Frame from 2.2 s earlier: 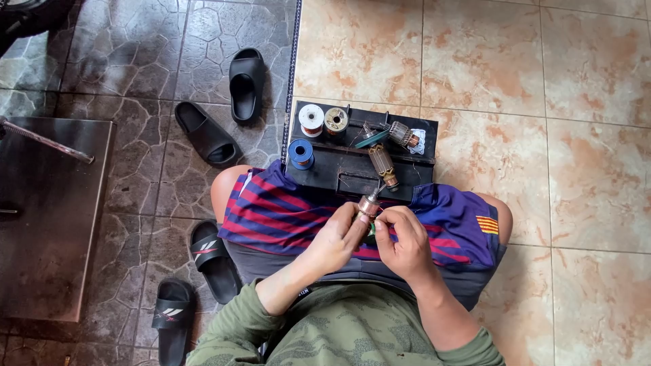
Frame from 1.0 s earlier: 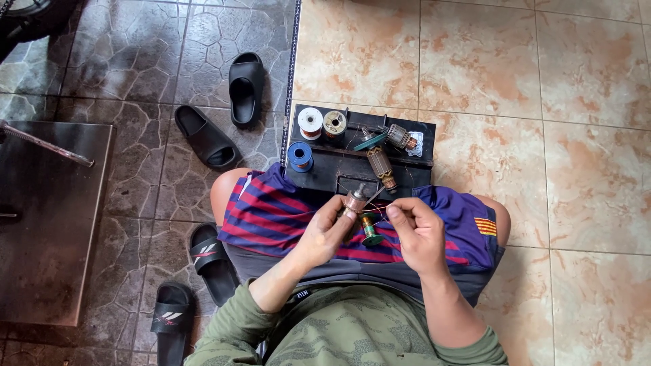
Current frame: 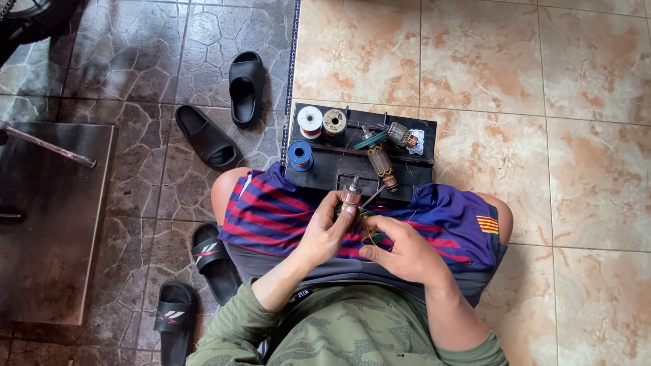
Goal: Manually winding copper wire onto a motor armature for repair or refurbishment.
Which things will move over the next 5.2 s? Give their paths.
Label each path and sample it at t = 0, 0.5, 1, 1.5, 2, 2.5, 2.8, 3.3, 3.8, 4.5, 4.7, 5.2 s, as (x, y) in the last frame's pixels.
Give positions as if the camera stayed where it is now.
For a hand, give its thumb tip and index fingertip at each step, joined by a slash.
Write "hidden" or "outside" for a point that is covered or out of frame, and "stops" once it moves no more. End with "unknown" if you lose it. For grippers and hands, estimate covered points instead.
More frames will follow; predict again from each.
slim motor armature with long shaft: (347, 210) (346, 212) (339, 208) (336, 206) (322, 196) (341, 208) (343, 212) (349, 213) (344, 211) (342, 209) (348, 213) (353, 214)
left hand: (356, 207)/(361, 203) (350, 203)/(358, 203) (341, 197)/(353, 196) (335, 192)/(347, 191) (315, 181)/(328, 177) (342, 199)/(352, 194) (348, 204)/(357, 202) (355, 210)/(362, 207) (345, 203)/(354, 202) (344, 200)/(355, 198) (352, 205)/(361, 203) (358, 212)/(364, 212)
right hand: (357, 249)/(359, 231) (365, 233)/(359, 240) (370, 255)/(372, 254) (359, 237)/(365, 255) (382, 237)/(380, 245) (359, 233)/(370, 194) (361, 223)/(367, 226) (366, 212)/(364, 215) (358, 251)/(364, 253) (403, 214)/(400, 208) (382, 213)/(382, 205) (371, 211)/(368, 214)

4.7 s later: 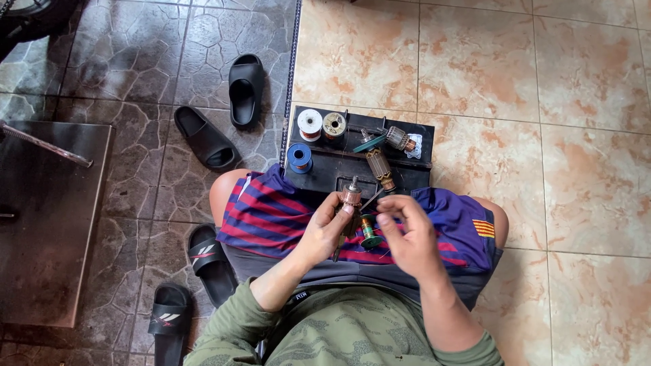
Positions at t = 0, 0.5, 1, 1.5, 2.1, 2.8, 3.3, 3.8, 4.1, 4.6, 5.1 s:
slim motor armature with long shaft: (347, 213) (350, 214) (349, 214) (332, 204) (334, 189) (331, 161) (336, 154) (335, 152) (335, 153) (330, 163) (330, 163)
left hand: (350, 205)/(360, 204) (357, 213)/(363, 212) (355, 212)/(363, 213) (351, 209)/(342, 205) (353, 200)/(336, 187) (348, 173)/(331, 167) (354, 171)/(337, 159) (345, 179)/(335, 149) (342, 181)/(333, 148) (350, 193)/(350, 179) (344, 219)/(343, 205)
right hand: (380, 214)/(380, 205) (370, 212)/(366, 215) (377, 209)/(375, 212) (411, 201)/(407, 203) (397, 209)/(393, 208) (382, 216)/(375, 213) (379, 218)/(372, 215) (386, 216)/(381, 211) (386, 218)/(378, 213) (388, 217)/(387, 207) (363, 244)/(367, 217)

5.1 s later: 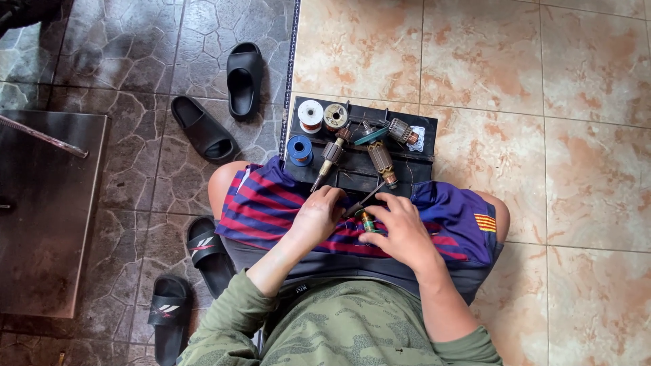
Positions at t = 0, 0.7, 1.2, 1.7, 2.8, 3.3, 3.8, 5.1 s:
green spool of copper wire: (368, 225) (376, 224) (382, 231) (367, 226) (370, 221) (365, 215) (379, 219) (361, 213)
left hand: (344, 212)/(343, 198) (363, 213)/(368, 210) (373, 241)/(371, 222) (363, 232)/(362, 225) (373, 232)/(370, 235) (373, 229)/(368, 228) (377, 238)/(384, 233) (369, 219)/(365, 204)
right hand: (363, 238)/(367, 210) (394, 212)/(392, 219) (430, 207)/(411, 220) (416, 223)/(434, 191) (379, 227)/(381, 231) (396, 235)/(396, 220) (386, 223)/(380, 206) (395, 230)/(394, 224)

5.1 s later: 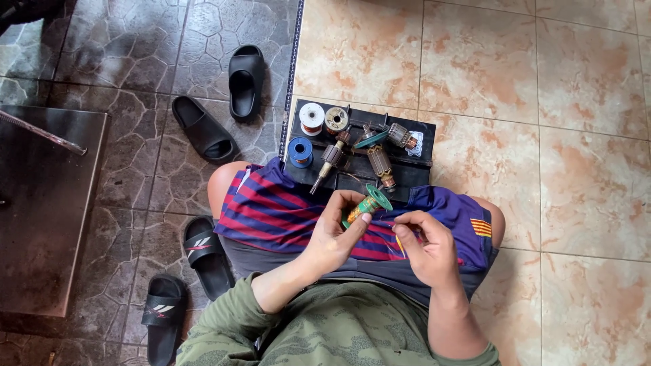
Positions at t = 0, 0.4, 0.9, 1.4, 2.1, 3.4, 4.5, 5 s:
green spool of copper wire: (363, 209) (370, 211) (374, 212) (374, 217) (375, 226) (376, 221) (375, 217) (381, 217)
left hand: (370, 217)/(366, 201) (377, 223)/(371, 203) (380, 223)/(373, 204) (376, 227)/(377, 216) (372, 240)/(379, 235) (372, 238)/(375, 238) (365, 202)/(366, 200) (364, 224)/(367, 221)
right hand: (394, 229)/(394, 222) (384, 229)/(384, 230) (386, 223)/(381, 231) (376, 232)/(378, 217) (400, 231)/(396, 219) (391, 228)/(415, 224) (381, 221)/(385, 220) (383, 221)/(387, 220)

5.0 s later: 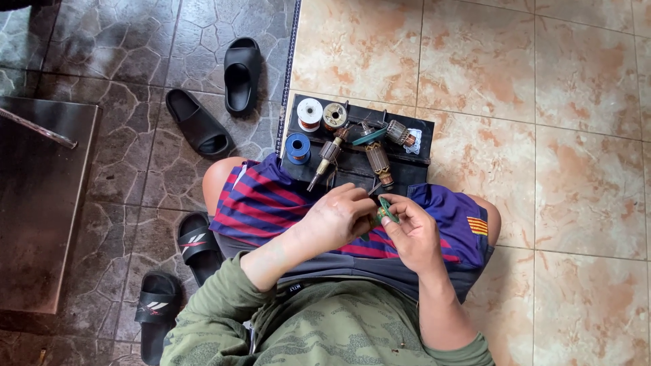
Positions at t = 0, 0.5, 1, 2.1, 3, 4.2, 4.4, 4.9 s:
green spool of copper wire: (380, 215) (379, 227) (394, 233) (377, 214) (364, 212) (367, 205) (368, 210) (369, 255)
left hand: (364, 221)/(367, 218) (375, 229)/(362, 231) (363, 235)/(361, 233) (375, 214)/(373, 206) (370, 215)/(367, 220) (370, 212)/(369, 213) (371, 214)/(369, 217) (375, 252)/(376, 259)
right hand: (382, 219)/(386, 218) (385, 230)/(388, 227) (401, 229)/(393, 229) (389, 213)/(385, 210) (414, 196)/(400, 203) (365, 170)/(389, 145) (370, 167)/(387, 152) (384, 171)/(396, 164)

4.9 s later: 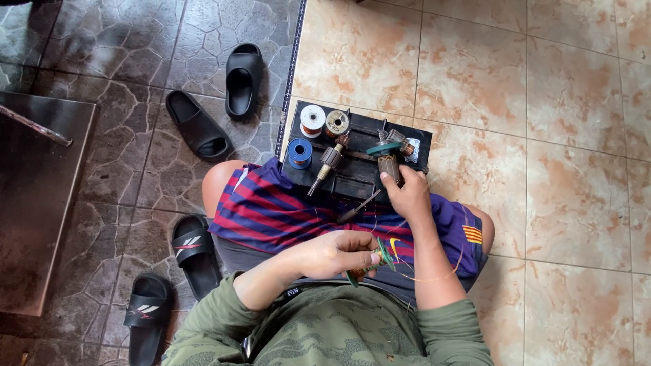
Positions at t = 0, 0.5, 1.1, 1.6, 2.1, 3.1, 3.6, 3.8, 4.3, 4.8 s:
green spool of copper wire: (370, 262) (374, 244) (360, 216) (358, 216) (357, 216) (353, 209) (345, 200) (347, 200) (350, 202) (358, 219)
left hand: (376, 259)/(376, 266) (378, 242)/(379, 246) (365, 211)/(366, 218) (363, 207)/(366, 216) (361, 206)/(364, 213) (358, 201)/(360, 207) (351, 198)/(346, 197) (351, 200)/(349, 203) (356, 201)/(352, 202) (362, 205)/(362, 216)
right hand: (383, 179)/(394, 173) (370, 175)/(385, 162) (395, 241)/(411, 239) (437, 206)/(427, 203) (476, 198)/(526, 202) (396, 219)/(397, 198) (404, 255)/(398, 249) (419, 225)/(409, 212) (394, 286)/(389, 270) (377, 219)/(379, 214)

